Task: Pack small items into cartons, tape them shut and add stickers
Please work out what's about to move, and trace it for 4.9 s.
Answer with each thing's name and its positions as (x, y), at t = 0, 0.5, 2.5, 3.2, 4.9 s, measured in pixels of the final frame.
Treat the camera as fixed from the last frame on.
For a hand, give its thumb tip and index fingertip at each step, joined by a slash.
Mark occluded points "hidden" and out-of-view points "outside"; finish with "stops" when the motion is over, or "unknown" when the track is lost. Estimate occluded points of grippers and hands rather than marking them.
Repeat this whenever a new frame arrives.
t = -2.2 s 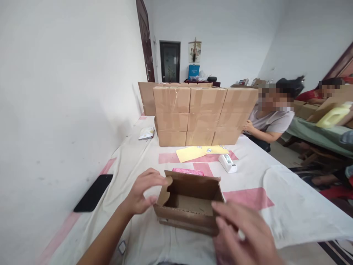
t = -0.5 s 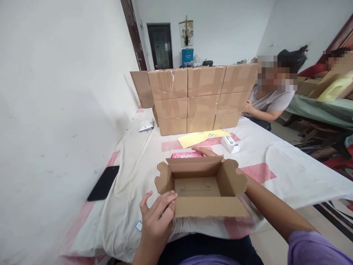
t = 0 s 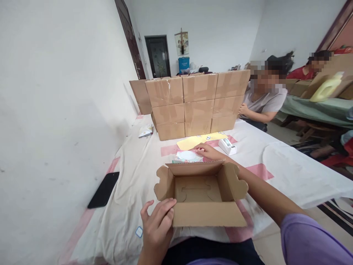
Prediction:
small brown cardboard carton: (200, 191) (193, 192) (197, 181) stops
pink and white packet: (189, 157) (183, 158) hidden (183, 181) hidden
left hand: (165, 211)/(175, 215) (159, 217)/(169, 220) (171, 203)/(181, 201) (177, 198)/(160, 185) unknown
right hand: (195, 153)/(192, 151) (185, 164)/(187, 155) unknown

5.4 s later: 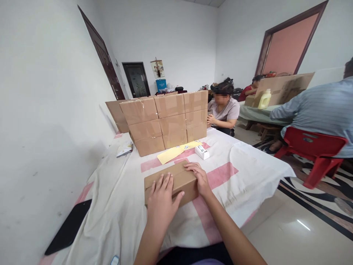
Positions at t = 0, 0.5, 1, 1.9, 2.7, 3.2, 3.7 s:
right hand: (195, 170)/(187, 171) (206, 143)/(206, 148) (200, 146)/(202, 148) (201, 146)/(203, 147) (201, 147)/(202, 148) (200, 145)/(202, 146) (203, 146)/(204, 148)

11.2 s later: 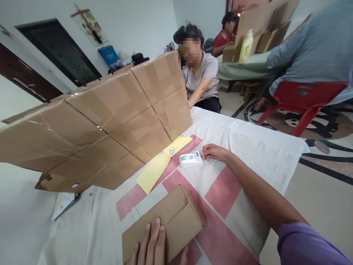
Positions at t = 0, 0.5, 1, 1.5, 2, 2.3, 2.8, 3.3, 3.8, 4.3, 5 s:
small brown cardboard carton: hidden (164, 228) (185, 251) outside outside outside outside outside outside outside (184, 253)
strip of clear tape: hidden (196, 160) (189, 207) (173, 241) (174, 255) (171, 261) (177, 258) (178, 256) (181, 254) (189, 238) (179, 253)
right hand: (200, 154)/(208, 153) (196, 160)/(202, 163) (179, 214)/(190, 214) (162, 245)/(173, 257) (163, 262)/outside outside (170, 259)/outside (172, 256)/(183, 261) (178, 250)/(199, 237) (191, 236)/(210, 218) (174, 151)/(171, 150)

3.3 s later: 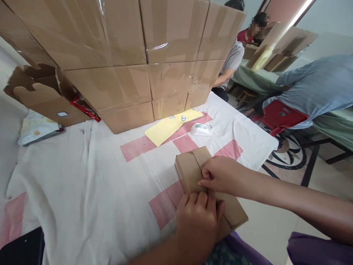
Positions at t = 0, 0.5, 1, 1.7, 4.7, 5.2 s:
small brown cardboard carton: (208, 194) (209, 193) (213, 193) (202, 185) hidden hidden
strip of clear tape: (201, 185) (204, 183) (208, 177) (197, 185) hidden hidden
small blue-edged white sticker: hidden hidden hidden (186, 117) (195, 163) (202, 161)
left hand: (220, 200)/(213, 192) (221, 199)/(214, 187) (220, 205)/(217, 187) (183, 192)/(180, 180) unknown
right hand: (200, 182)/(215, 183) (208, 179)/(228, 171) (216, 173)/(232, 164) (192, 118)/(188, 117) (197, 163)/(200, 163) (209, 161)/(202, 163)

